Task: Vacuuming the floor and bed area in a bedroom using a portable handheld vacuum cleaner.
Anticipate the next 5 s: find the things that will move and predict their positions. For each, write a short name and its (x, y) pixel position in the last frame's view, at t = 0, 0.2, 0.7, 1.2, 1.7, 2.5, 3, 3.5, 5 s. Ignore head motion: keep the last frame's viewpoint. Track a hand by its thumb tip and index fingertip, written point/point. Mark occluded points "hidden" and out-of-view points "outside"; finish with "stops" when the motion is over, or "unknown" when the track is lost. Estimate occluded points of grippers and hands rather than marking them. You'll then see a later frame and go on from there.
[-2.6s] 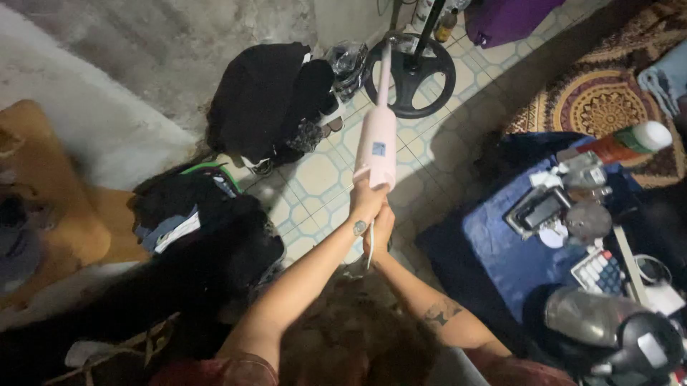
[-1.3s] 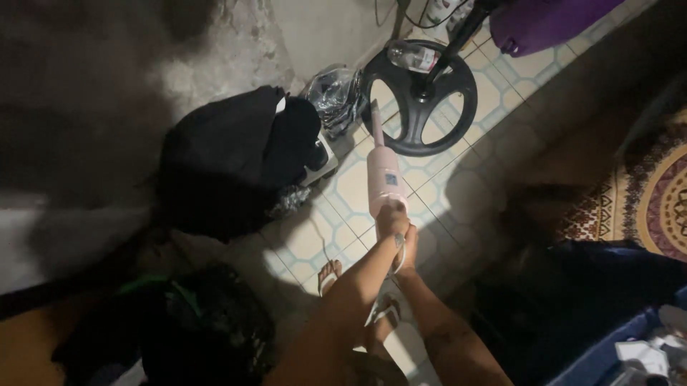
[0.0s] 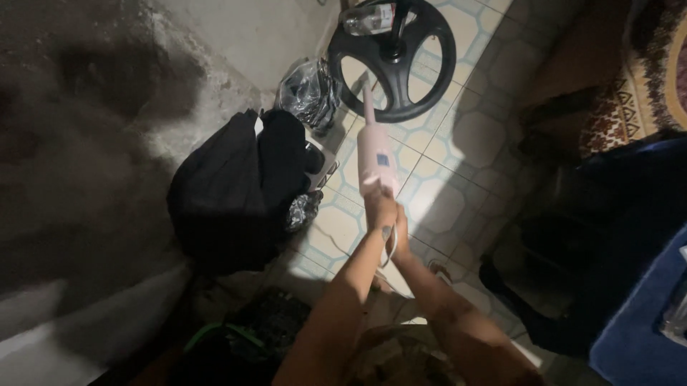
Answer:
pink handheld vacuum cleaner: (377, 152) (370, 137) (389, 171) (385, 173) (375, 148) (421, 199) (474, 149) (483, 119) (488, 165)
left hand: (388, 186)/(385, 188) (376, 174)/(376, 180) (410, 209)/(395, 211) (400, 199)/(398, 209) (378, 171)/(383, 182) (431, 233)/(432, 249) (480, 173)/(477, 182) (478, 148)/(470, 155) (499, 202)/(491, 209)
right hand: (396, 204)/(383, 200) (387, 181)/(370, 177) (416, 226)/(399, 227) (403, 230)/(390, 238) (387, 197)/(381, 212) (438, 279)/(426, 283) (494, 199)/(479, 215) (495, 163)/(492, 158) (499, 219)/(488, 228)

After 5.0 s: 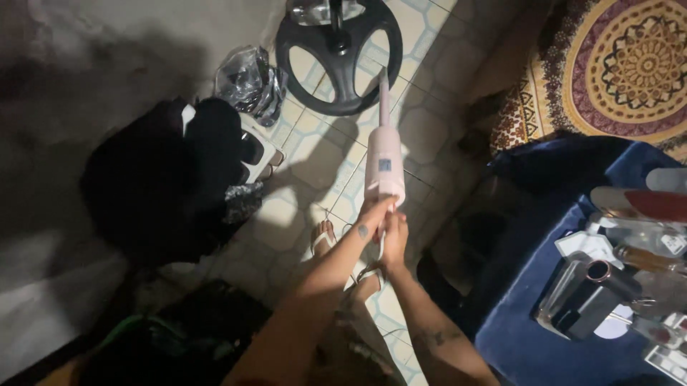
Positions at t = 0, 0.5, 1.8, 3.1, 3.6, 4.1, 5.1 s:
pink handheld vacuum cleaner: (385, 159) (329, 199) (339, 224) (356, 140) (363, 94) (368, 102) (383, 149)
left hand: (397, 196)/(393, 203) (353, 241)/(354, 254) (364, 263)/(363, 270) (366, 172)/(351, 172) (372, 127)/(358, 130) (375, 139)/(359, 134) (381, 189)/(366, 183)
right hand: (390, 212)/(380, 221) (354, 267)/(345, 264) (367, 291)/(354, 288) (366, 188)/(353, 193) (374, 135)/(356, 141) (375, 153)/(360, 153) (378, 207)/(369, 208)

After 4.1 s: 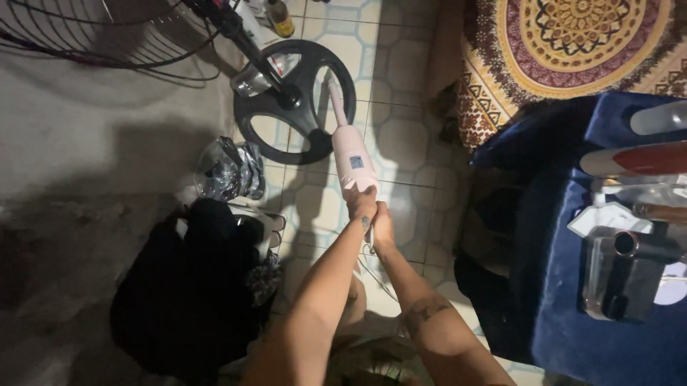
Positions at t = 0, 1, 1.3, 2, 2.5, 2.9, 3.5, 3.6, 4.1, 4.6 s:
pink handheld vacuum cleaner: (352, 155) (386, 195) (390, 162) (367, 71) (341, 41) (328, 21) (346, 35) (353, 48) (394, 59) (398, 38)
left hand: (374, 186)/(357, 185) (400, 234)/(384, 231) (405, 194)/(391, 197) (394, 102)/(395, 111) (366, 78)/(367, 82) (343, 56)/(349, 64) (358, 77)/(357, 88) (368, 84)/(360, 96) (395, 96)/(393, 105) (396, 74)/(391, 89)
right hand: (380, 201)/(365, 206) (405, 255)/(397, 257) (411, 211)/(404, 219) (403, 99)/(396, 113) (375, 60)/(369, 74) (352, 44)/(350, 60) (366, 54)/(360, 78) (374, 66)/(368, 91) (395, 103)/(386, 111) (398, 76)/(385, 86)

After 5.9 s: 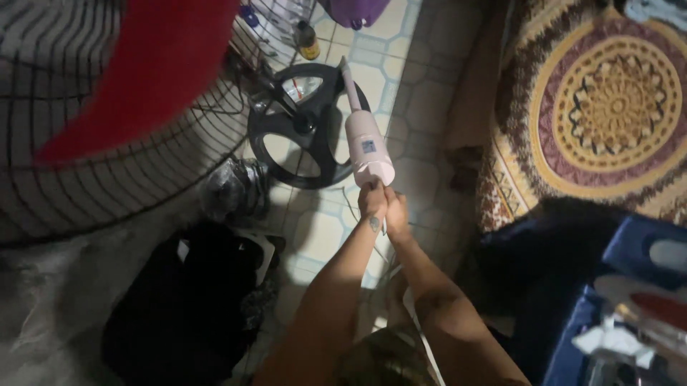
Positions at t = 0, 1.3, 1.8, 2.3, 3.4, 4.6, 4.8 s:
pink handheld vacuum cleaner: (366, 140) (433, 288) (403, 322) (356, 339) (324, 319) (291, 287) (311, 296)
left hand: (378, 177)/(376, 185) (441, 318)/(437, 313) (420, 355)/(417, 360) (380, 365)/(376, 367) (360, 344)/(349, 341) (319, 301)/(324, 312) (344, 317)/(348, 317)
right hand: (386, 185)/(376, 195) (447, 358)/(428, 349) outside outside (364, 377)/(353, 377) (323, 340)/(320, 361) (342, 354)/(337, 372)

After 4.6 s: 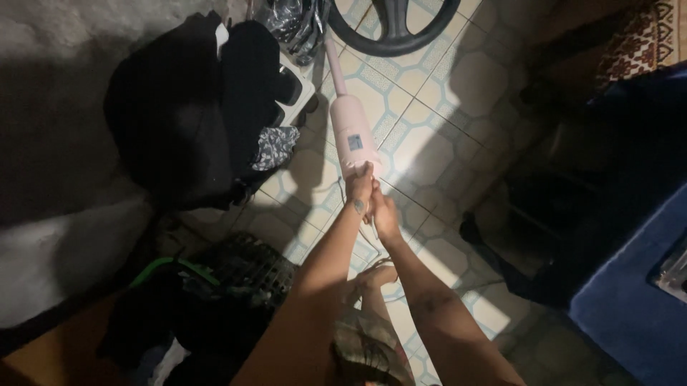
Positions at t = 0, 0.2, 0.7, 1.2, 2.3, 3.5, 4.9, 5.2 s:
pink handheld vacuum cleaner: (353, 131) (368, 151) (385, 161) (394, 187) (429, 206) (419, 173) (419, 160) (402, 182)
left hand: (369, 164)/(370, 178) (388, 190)/(390, 194) (394, 191)/(391, 197) (401, 218)/(396, 229) (406, 222)/(399, 237) (429, 203)/(416, 200) (419, 199)/(403, 187) (405, 224)/(393, 216)
right hand: (379, 187)/(365, 210) (394, 207)/(380, 225) (407, 213)/(391, 237) (410, 255)/(400, 264) (411, 270)/(407, 266) (426, 240)/(410, 224) (419, 223)/(402, 212) (401, 247)/(383, 242)

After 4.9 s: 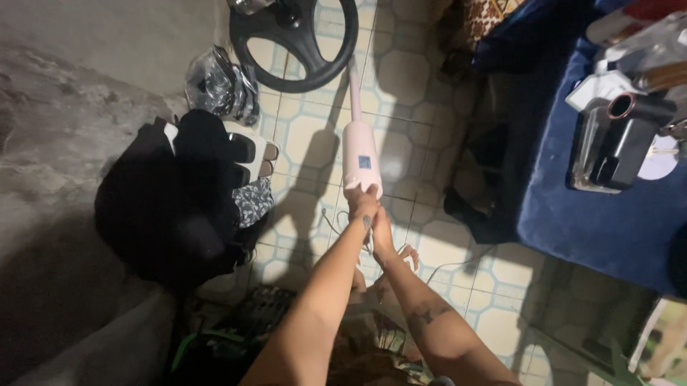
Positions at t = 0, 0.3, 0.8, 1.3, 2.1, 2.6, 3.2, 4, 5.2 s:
pink handheld vacuum cleaner: (361, 153) (357, 178) (358, 175) (360, 163) (359, 170) (362, 171) (367, 197) (370, 213) (367, 275)
left hand: (376, 185)/(361, 182) (374, 212)/(363, 209) (372, 210)/(359, 207) (374, 196)/(361, 196) (374, 204)/(359, 200) (381, 203)/(369, 202) (386, 217)/(378, 222) (390, 234)/(395, 237) (395, 293)/(404, 296)
right hand: (382, 205)/(366, 202) (379, 232)/(364, 235) (378, 232)/(361, 229) (378, 219)/(363, 215) (380, 224)/(363, 221) (387, 221)/(372, 220) (399, 243)/(391, 265) (404, 254)/(400, 264) (419, 311)/(422, 333)

